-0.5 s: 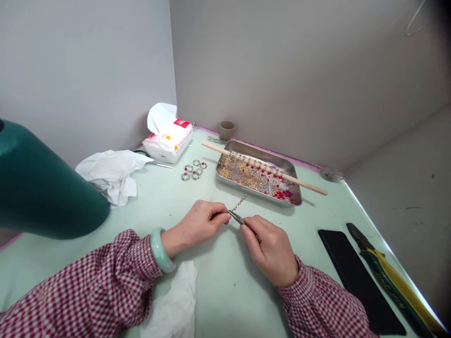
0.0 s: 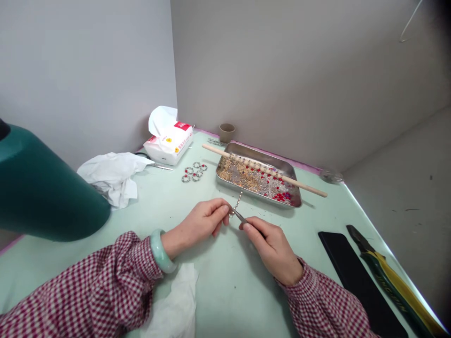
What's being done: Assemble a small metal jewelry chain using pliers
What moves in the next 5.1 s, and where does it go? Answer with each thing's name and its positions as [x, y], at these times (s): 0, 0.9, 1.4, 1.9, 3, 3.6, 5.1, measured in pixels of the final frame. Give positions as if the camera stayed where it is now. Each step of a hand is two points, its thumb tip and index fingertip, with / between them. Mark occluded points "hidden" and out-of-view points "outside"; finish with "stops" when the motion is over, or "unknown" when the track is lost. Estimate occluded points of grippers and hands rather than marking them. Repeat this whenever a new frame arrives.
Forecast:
small black-handled needle-nose pliers: [244, 221] [246, 232] [243, 221] stops
left hand: [228, 207]/[231, 216] [231, 208]/[230, 215] [235, 212]/[231, 219] [234, 211]/[232, 219] [233, 212]/[228, 225] [235, 212]/[234, 222] [230, 215]/[224, 230]

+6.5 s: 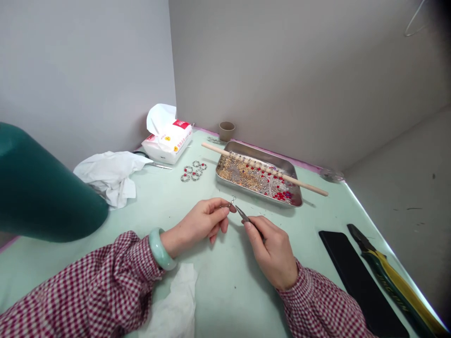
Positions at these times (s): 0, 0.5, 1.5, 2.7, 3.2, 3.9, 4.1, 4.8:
left hand: [233, 210]/[235, 213] [235, 211]/[237, 222] [235, 211]/[235, 216] [232, 208]/[231, 222] [232, 209]/[230, 224] [233, 211]/[235, 224] [231, 213]/[229, 228] [229, 214]/[222, 232]
right hand: [248, 224]/[242, 226] [250, 224]/[244, 226] [246, 226]/[240, 229] [244, 228]/[239, 231] [244, 231]/[240, 235] [244, 226]/[238, 228] stops

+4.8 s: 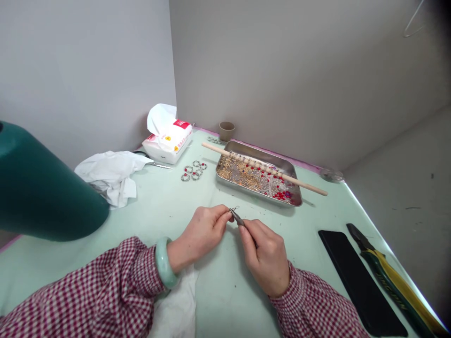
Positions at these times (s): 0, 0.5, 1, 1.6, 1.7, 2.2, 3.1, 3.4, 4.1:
small black-handled needle-nose pliers: [241, 223] [248, 225] [249, 230] stops
left hand: [230, 214]/[223, 231] [227, 211]/[230, 214] [231, 218]/[233, 220] [229, 217]/[236, 219] [229, 217]/[237, 217] [233, 223]/[240, 226] [237, 221]/[239, 225] [235, 216]/[238, 219] [237, 218]/[241, 222]
right hand: [244, 229]/[237, 229] [246, 230]/[244, 219] [301, 319]/[299, 293] outside outside outside [305, 216]/[272, 211] [319, 218]/[268, 201] [266, 233]/[260, 221]

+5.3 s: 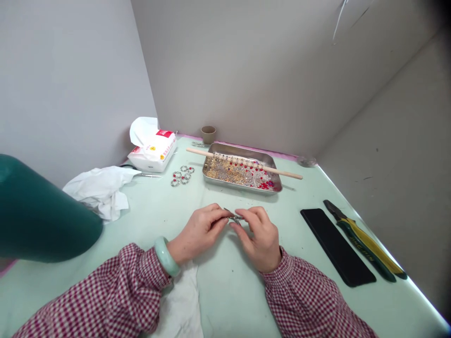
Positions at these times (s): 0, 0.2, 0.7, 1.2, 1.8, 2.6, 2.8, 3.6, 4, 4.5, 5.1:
left hand: [227, 220]/[235, 218] [225, 217]/[231, 214] [227, 218]/[229, 222] [224, 210]/[223, 214] [227, 219]/[231, 226] [231, 222]/[235, 229] [231, 220]/[235, 227] [233, 222]/[239, 226] [230, 215]/[231, 219] [228, 215]/[227, 208] [225, 216]/[228, 212]
right hand: [237, 224]/[237, 215] [243, 218]/[240, 217] [237, 220]/[233, 217] [240, 219]/[236, 214] [241, 219]/[236, 218] [240, 224]/[234, 219] [239, 221]/[234, 217] [239, 221]/[236, 220] [240, 219]/[238, 219] [241, 216]/[239, 218] [246, 217]/[242, 217]

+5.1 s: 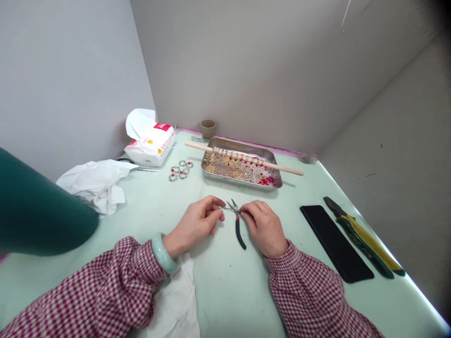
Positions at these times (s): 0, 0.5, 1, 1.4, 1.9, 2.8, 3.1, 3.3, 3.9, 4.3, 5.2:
small black-handled needle-nose pliers: [238, 219] [243, 210] [223, 216] [203, 189] [214, 193] [222, 206] [222, 208] [224, 209] [222, 208] stops
small silver beaded jewelry chain: [231, 209] [243, 204] [231, 206] [226, 202] [226, 210] [239, 199] [240, 200] [241, 200] [240, 201] [237, 199] [237, 198]
left hand: [222, 211]/[226, 207] [222, 209]/[225, 207] [230, 234]/[242, 206] [220, 199]/[222, 194] [225, 204]/[227, 207] [224, 218]/[224, 218] [223, 218]/[225, 219] [226, 221]/[226, 225] [223, 221]/[226, 218] [221, 218]/[223, 218] [222, 216]/[222, 222]
right hand: [244, 212]/[241, 213] [250, 210]/[249, 208] [236, 207]/[236, 205] [231, 210]/[231, 212] [231, 214]/[227, 218] [244, 205]/[235, 207] stops

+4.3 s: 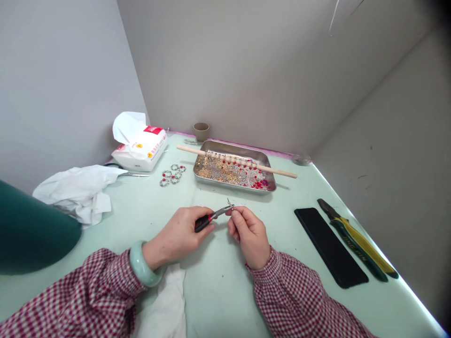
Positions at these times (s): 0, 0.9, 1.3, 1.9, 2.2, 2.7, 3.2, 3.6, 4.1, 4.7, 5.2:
left hand: [214, 226]/[216, 224] [215, 223]/[215, 229] [216, 223]/[215, 228] [216, 223]/[215, 229] [217, 224]/[212, 234] [217, 223]/[212, 232] [219, 228]/[217, 231] [220, 225]/[216, 231] [219, 225]/[215, 231] [219, 225]/[214, 232] [222, 227]/[218, 236]

